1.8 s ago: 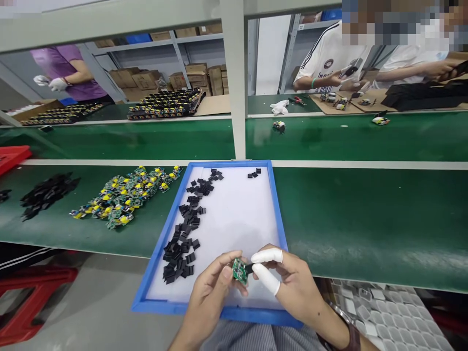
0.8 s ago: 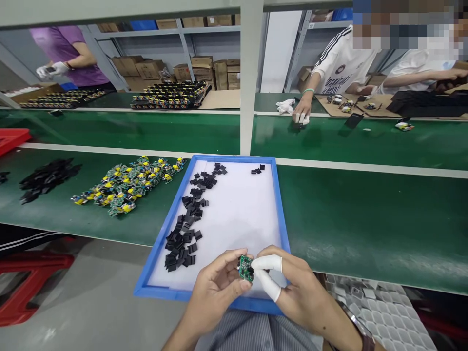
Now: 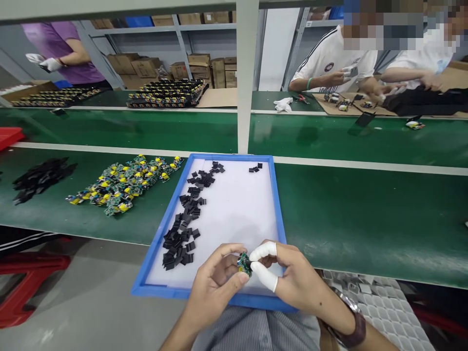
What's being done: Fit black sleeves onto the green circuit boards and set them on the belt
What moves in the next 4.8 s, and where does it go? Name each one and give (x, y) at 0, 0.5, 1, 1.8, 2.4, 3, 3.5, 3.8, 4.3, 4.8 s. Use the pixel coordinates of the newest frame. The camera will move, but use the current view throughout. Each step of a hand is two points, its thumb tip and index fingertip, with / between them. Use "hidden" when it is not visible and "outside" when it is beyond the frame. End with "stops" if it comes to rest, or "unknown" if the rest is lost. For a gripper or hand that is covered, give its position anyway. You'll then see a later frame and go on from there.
left hand: (245, 274)/(246, 253) (246, 280)/(246, 257) (247, 281)/(250, 262) (246, 278)/(247, 260) (247, 280)/(247, 262) (248, 285)/(251, 264) (248, 280)/(247, 262) (248, 281)/(248, 263) (246, 282)/(249, 264) (248, 278)/(249, 260)
right hand: (257, 266)/(248, 264) (256, 269)/(248, 274) (256, 269)/(253, 277) (257, 265)/(252, 267) (258, 267)/(252, 268) (258, 270)/(258, 276) (256, 266)/(250, 266) (257, 272)/(251, 273) (256, 269)/(255, 278) (261, 271)/(249, 274)

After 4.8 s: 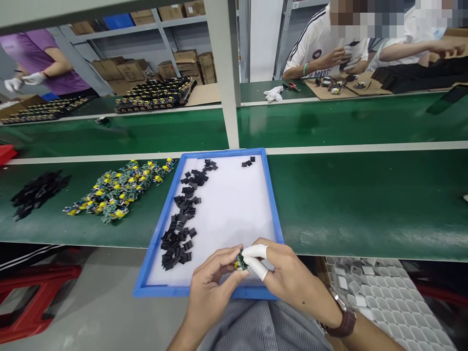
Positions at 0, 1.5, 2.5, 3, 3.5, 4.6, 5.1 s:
green circuit board with yellow transformer: (241, 261) (238, 263) (238, 263) (298, 195) (376, 178) stops
black sleeve: (244, 261) (241, 262) (237, 260) (297, 192) hidden hidden hidden
green circuit board with yellow transformer: hidden hidden hidden hidden hidden (153, 192) (181, 238)
black sleeve: hidden hidden hidden hidden hidden (206, 191) (227, 230)
right hand: (256, 264)/(244, 268) (248, 260)/(237, 261) (250, 272)/(237, 263) (303, 193)/(299, 189) (356, 165)/(354, 166) (210, 191)/(202, 192) (233, 229)/(226, 225)

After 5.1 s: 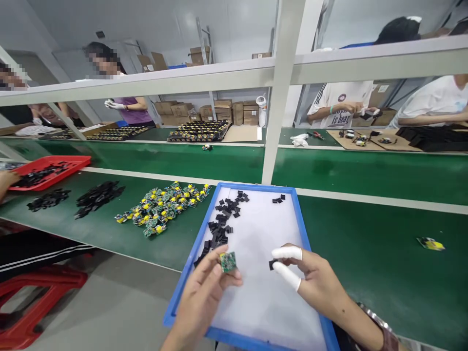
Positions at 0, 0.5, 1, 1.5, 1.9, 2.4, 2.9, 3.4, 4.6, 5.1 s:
green circuit board with yellow transformer: (228, 262) (275, 290) (279, 297) (280, 302) (284, 306) (283, 298) (282, 304) (283, 303) (277, 307) (393, 233)
black sleeve: (273, 264) (285, 287) (288, 294) (286, 300) (288, 306) (287, 300) (286, 303) (283, 304) (275, 302) (391, 231)
left hand: (217, 263)/(225, 247) (264, 287)/(268, 269) (284, 316)/(277, 282) (286, 319)/(277, 287) (286, 320)/(281, 289) (284, 311)/(279, 281) (284, 321)/(283, 294) (282, 316)/(282, 290) (273, 312)/(277, 293) unknown
right hand: (279, 264)/(273, 258) (290, 292)/(290, 284) (294, 303)/(292, 292) (295, 311)/(291, 301) (297, 314)/(290, 312) (296, 306)/(286, 304) (296, 310)/(283, 307) (297, 310)/(282, 308) (285, 316)/(284, 312) (385, 235)/(385, 236)

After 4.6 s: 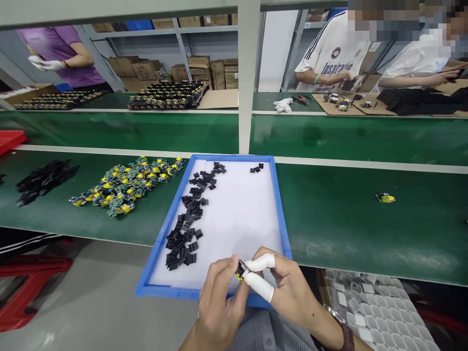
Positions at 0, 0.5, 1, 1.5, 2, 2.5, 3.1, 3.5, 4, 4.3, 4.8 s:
green circuit board with yellow transformer: (241, 271) (356, 194) (379, 194) stops
black sleeve: (242, 266) (355, 192) hidden hidden hidden hidden hidden hidden hidden hidden hidden
green circuit board with yellow transformer: hidden hidden hidden hidden (144, 167) (210, 238) (235, 248) (242, 248) (242, 252) (244, 255) (246, 259)
black sleeve: hidden hidden hidden hidden (236, 190) (252, 217) (251, 241) (248, 249) (246, 252) (247, 255) (248, 258)
right hand: (250, 276)/(249, 273) (348, 197)/(349, 197) (356, 185)/(365, 178) (225, 179)/(226, 176) (239, 189)/(233, 191) (273, 216)/(266, 223) (256, 242)/(250, 241) (253, 251)/(248, 248) (253, 256)/(248, 255) (253, 259)/(246, 260) (253, 260)/(245, 261)

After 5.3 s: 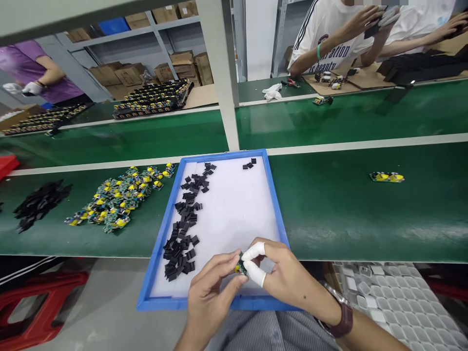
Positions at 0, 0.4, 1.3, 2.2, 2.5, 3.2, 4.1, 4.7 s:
green circuit board with yellow transformer: (241, 265) (238, 262) (226, 276) (367, 175) (368, 182) stops
green circuit board with yellow transformer: hidden hidden hidden hidden hidden (149, 189) (197, 242) (227, 250)
black sleeve: hidden hidden hidden hidden hidden hidden (237, 214) (246, 242)
left hand: (242, 278)/(243, 260) (236, 271)/(238, 250) (236, 275)/(235, 258) unknown
right hand: (250, 266)/(242, 271) (246, 270)/(241, 257) (247, 275)/(235, 271) (371, 178)/(376, 177) (308, 184)/(307, 174) unknown

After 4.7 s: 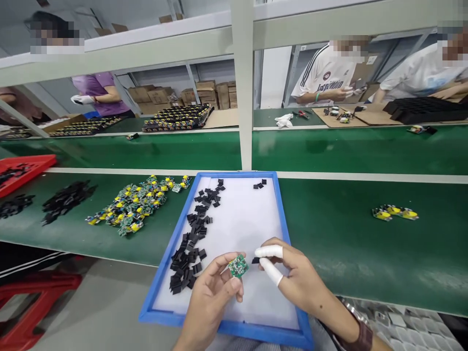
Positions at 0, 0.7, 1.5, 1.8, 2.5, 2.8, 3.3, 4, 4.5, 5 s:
green circuit board with yellow transformer: (238, 266) (241, 280) (247, 286) (246, 279) (249, 286) (247, 283) (249, 283) (254, 289) (251, 290) (257, 297)
black sleeve: (256, 260) (247, 278) (252, 285) (250, 278) (252, 284) (251, 279) (253, 281) (259, 281) (256, 282) (262, 289)
left hand: (240, 279)/(239, 257) (245, 293)/(243, 264) (248, 295)/(248, 268) (246, 292)/(245, 273) (251, 299)/(249, 278) (250, 295)/(248, 274) (251, 296)/(248, 275) (251, 298)/(257, 279) (249, 297)/(253, 278) (254, 303)/(260, 284)
right hand: (265, 260)/(256, 258) (257, 287)/(248, 280) (263, 294)/(245, 286) (258, 285)/(248, 277) (258, 290)/(254, 295) (261, 284)/(248, 279) (260, 284)/(255, 289) (260, 300)/(253, 281) (260, 295)/(250, 279) (260, 290)/(258, 291)

